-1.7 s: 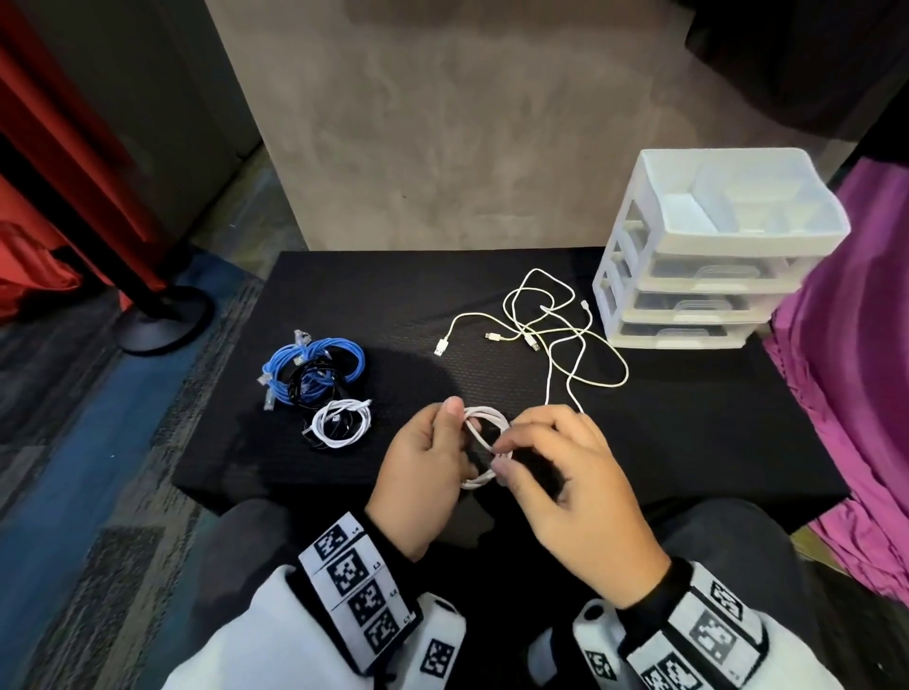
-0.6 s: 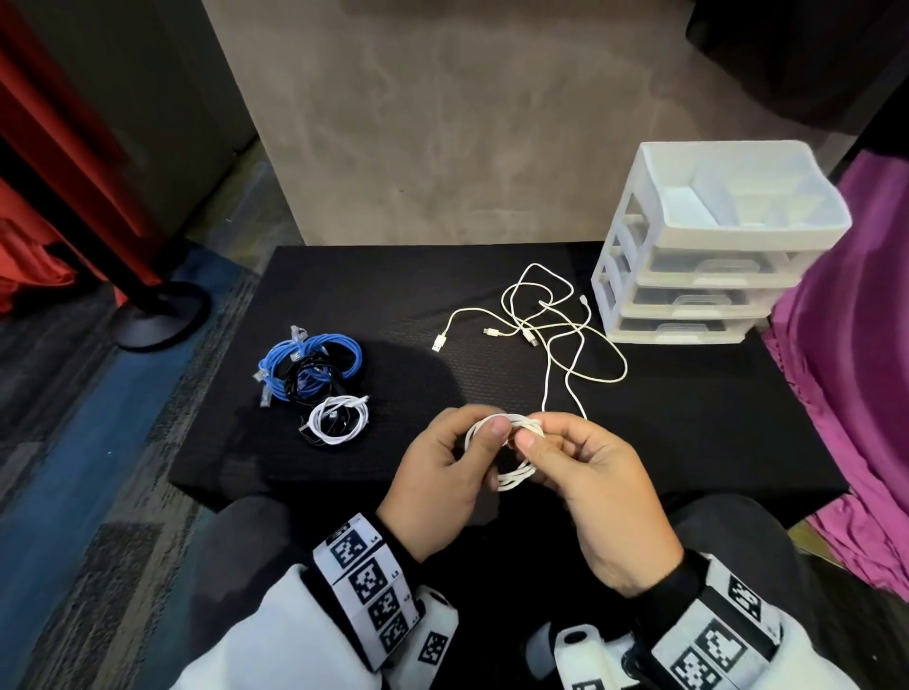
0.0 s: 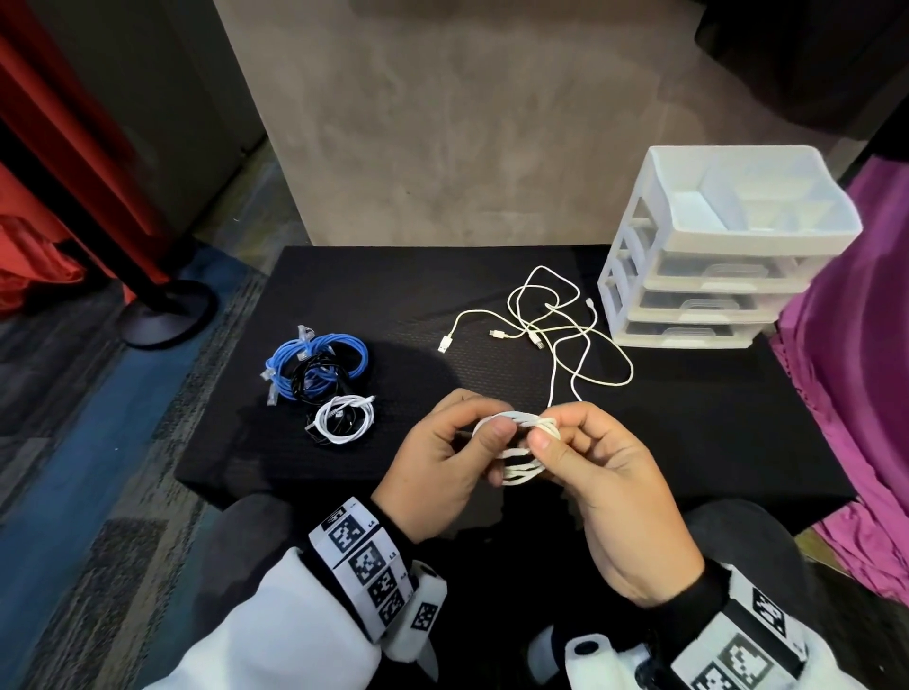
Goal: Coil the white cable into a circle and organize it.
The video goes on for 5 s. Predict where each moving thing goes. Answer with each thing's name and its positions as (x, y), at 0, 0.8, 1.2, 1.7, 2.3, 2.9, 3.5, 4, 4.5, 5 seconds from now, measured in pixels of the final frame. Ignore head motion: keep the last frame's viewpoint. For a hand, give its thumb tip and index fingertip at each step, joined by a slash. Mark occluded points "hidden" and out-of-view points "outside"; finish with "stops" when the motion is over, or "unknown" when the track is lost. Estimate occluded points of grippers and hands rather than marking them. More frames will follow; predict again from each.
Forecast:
white cable: (518, 444) (484, 446) (407, 412) (369, 376) stops
white cable: (560, 341) (560, 341) (560, 341) (564, 349) (526, 426) (533, 413) (556, 450) (571, 444) (585, 432) (569, 404)
left hand: (507, 416)/(519, 419) (469, 417)/(485, 425) (386, 392)/(396, 396) (342, 368)/(331, 360) (494, 421)/(497, 422) (432, 377)/(443, 390) (454, 492)/(452, 495) (517, 434)/(510, 439) (505, 405)/(512, 386) (479, 404)/(474, 423)
right hand: (538, 437)/(533, 436) (523, 418)/(512, 429) (538, 426)/(538, 434) (564, 443)/(562, 437) (535, 489)/(537, 494) (602, 442)/(605, 449) (609, 429)/(568, 408) (568, 386)/(575, 383) (585, 396)/(564, 400) (595, 404)/(578, 418)

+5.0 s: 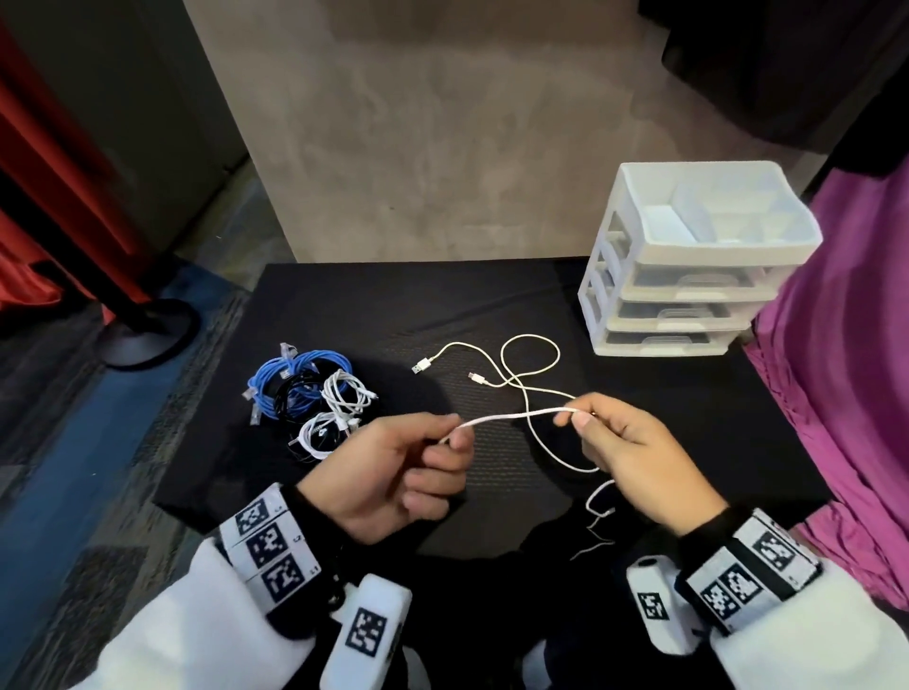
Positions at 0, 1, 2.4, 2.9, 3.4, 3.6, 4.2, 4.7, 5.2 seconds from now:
white cable: (547, 417) (535, 495) (503, 472) (457, 442) (493, 467) (483, 456) (492, 468) (434, 428) (521, 474)
left hand: (460, 418)/(454, 438) (522, 486)/(539, 476) (481, 431)/(503, 454) (443, 405)/(459, 412) (479, 462)/(498, 491) (468, 430)/(477, 455) (481, 462)/(500, 489) (428, 384)/(448, 405) (497, 460)/(508, 499)
right hand: (576, 415)/(559, 429) (527, 438)/(531, 452) (517, 435)/(525, 442) (481, 491)/(480, 506) (512, 453)/(537, 460) (512, 428)/(524, 451) (527, 434)/(530, 457) (463, 521)/(464, 557) (514, 441)/(512, 461)

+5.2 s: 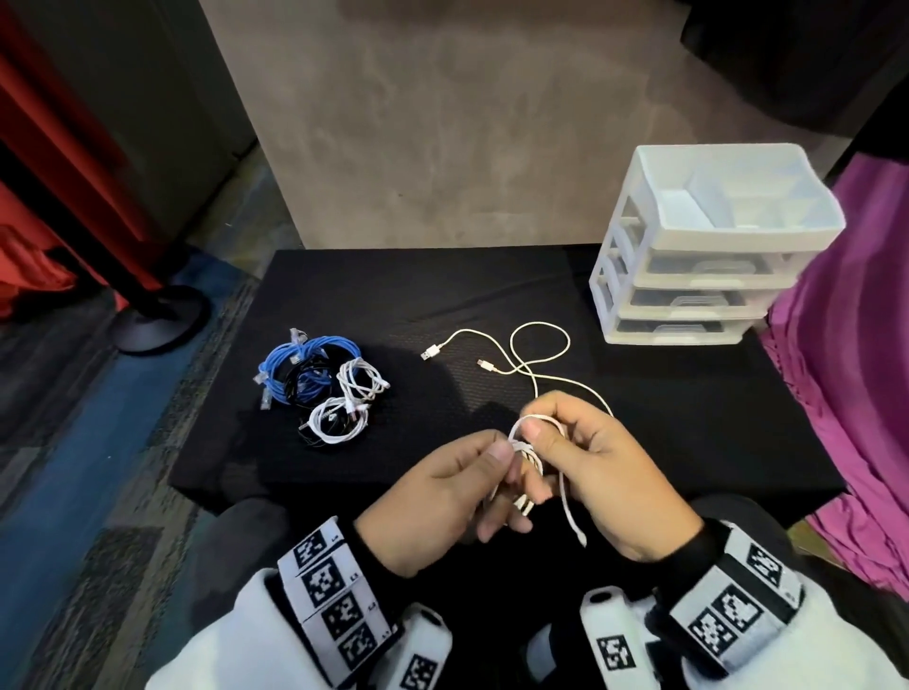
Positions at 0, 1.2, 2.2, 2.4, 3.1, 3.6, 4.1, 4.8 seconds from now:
white cable: (531, 458) (516, 445) (483, 399) (491, 397) (499, 455) (497, 465) (501, 446) (507, 440)
left hand: (507, 444)/(518, 483) (495, 422)/(507, 436) (449, 385)/(474, 400) (460, 385)/(486, 393) (482, 402)/(494, 438) (473, 410)/(479, 409) (489, 417)/(497, 422) (488, 414)/(500, 426)
right hand: (524, 426)/(522, 446) (510, 443)/(503, 419) (540, 408)/(545, 404) (518, 422)/(526, 418) (497, 424)/(491, 412) (502, 424)/(496, 437) (513, 437)/(508, 434) (500, 430)/(500, 398)

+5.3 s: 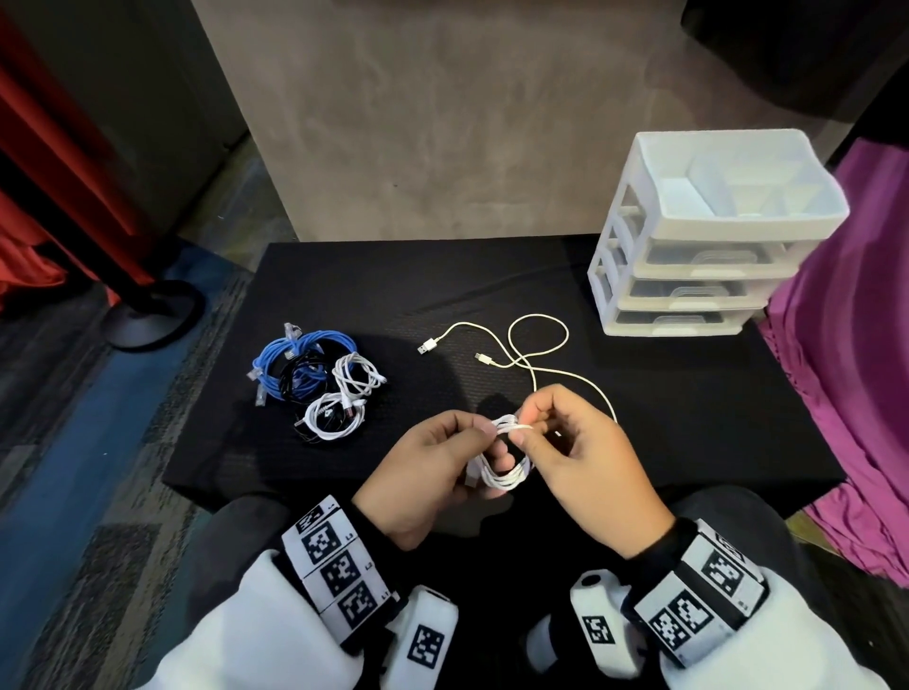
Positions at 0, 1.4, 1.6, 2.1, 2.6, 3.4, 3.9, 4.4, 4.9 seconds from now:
white cable: (503, 452) (505, 477) (490, 460) (488, 461) (436, 421) (324, 375) stops
cream USB cable: (527, 361) (527, 361) (527, 361) (527, 361) (527, 361) (525, 379) (529, 410) (573, 419) (486, 437)
left hand: (491, 429)/(498, 432) (497, 444)/(522, 450) (489, 444)/(515, 449) (485, 446)/(494, 434) (416, 408)/(423, 399) (379, 379)/(390, 371) (456, 358)/(467, 342) (528, 358)/(526, 368) (383, 297)/(397, 317)
right hand: (516, 435)/(524, 432) (483, 428)/(473, 428) (478, 444)/(477, 424) (504, 439)/(503, 444) (487, 442)/(487, 419) (552, 448)/(546, 439) (568, 481)/(558, 481) (540, 403)/(543, 374) (489, 454)/(493, 488)

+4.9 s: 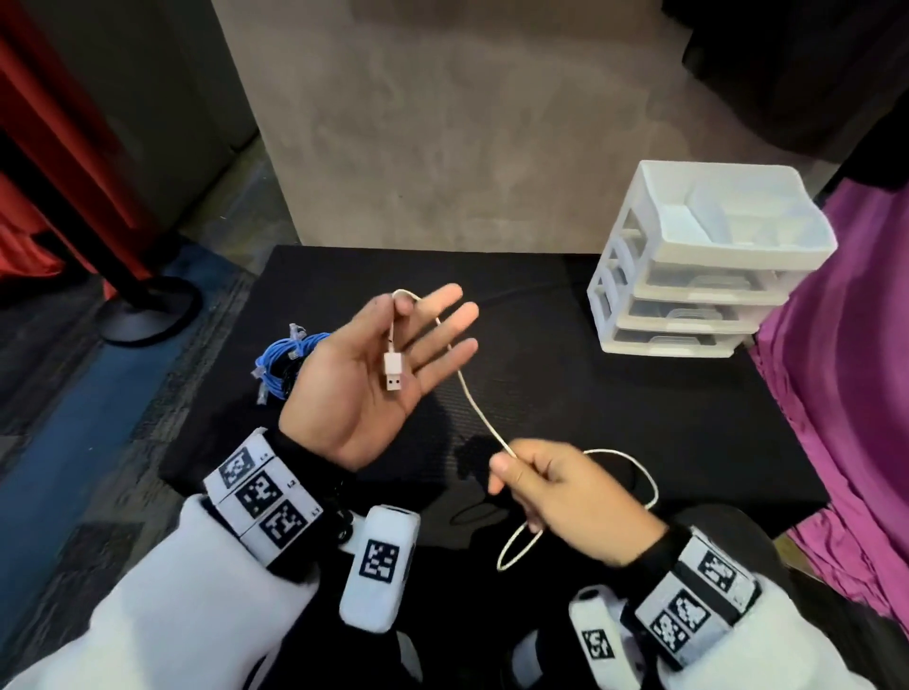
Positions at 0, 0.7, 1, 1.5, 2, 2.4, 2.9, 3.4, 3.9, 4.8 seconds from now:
cream USB cable: (497, 438) (535, 466) (526, 461) (520, 473) (494, 460) (417, 386) (547, 444) (423, 377) (463, 454) (417, 434)
left hand: (400, 300)/(415, 320) (519, 453)/(537, 455) (500, 437)/(507, 442) (496, 443)/(479, 464) (450, 397)/(459, 419) (346, 339)/(363, 357) (511, 485)/(515, 508) (365, 335)/(378, 357) (452, 415)/(452, 441) (400, 362)/(416, 382)
right hand: (492, 459)/(495, 493) (523, 416)/(502, 419) (534, 405)/(520, 428) (514, 419)/(516, 450) (521, 418)/(511, 454) (509, 455)/(502, 484) (598, 371)/(580, 389) (549, 425)/(552, 455) (512, 473)/(517, 485) (471, 538)/(480, 565)

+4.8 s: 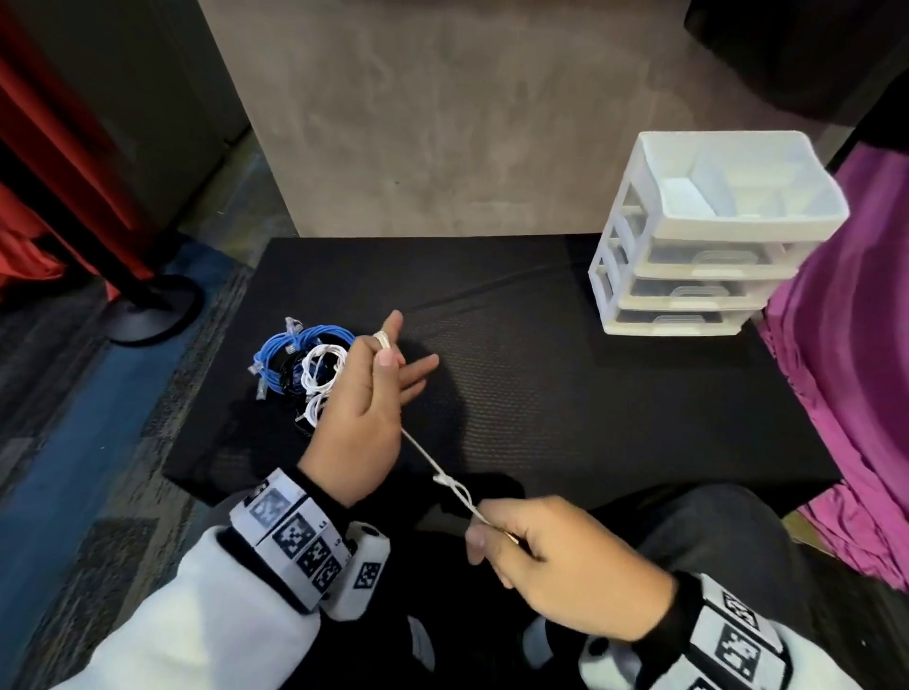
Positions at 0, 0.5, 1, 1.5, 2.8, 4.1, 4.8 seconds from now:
cream USB cable: (409, 427) (500, 447) (432, 417) (493, 433) (419, 403) (495, 400) (510, 485)
left hand: (392, 353)/(409, 373) (480, 428)/(488, 459) (401, 376)/(409, 393) (458, 419)/(477, 440) (380, 369)/(401, 384) (457, 386)/(480, 396) (492, 433)/(517, 439)
right hand: (470, 529)/(480, 555) (529, 408)/(529, 429) (513, 473)/(500, 478) (504, 430)/(490, 425) (563, 442)/(570, 454) (488, 455)/(496, 458) (484, 436)/(485, 430)

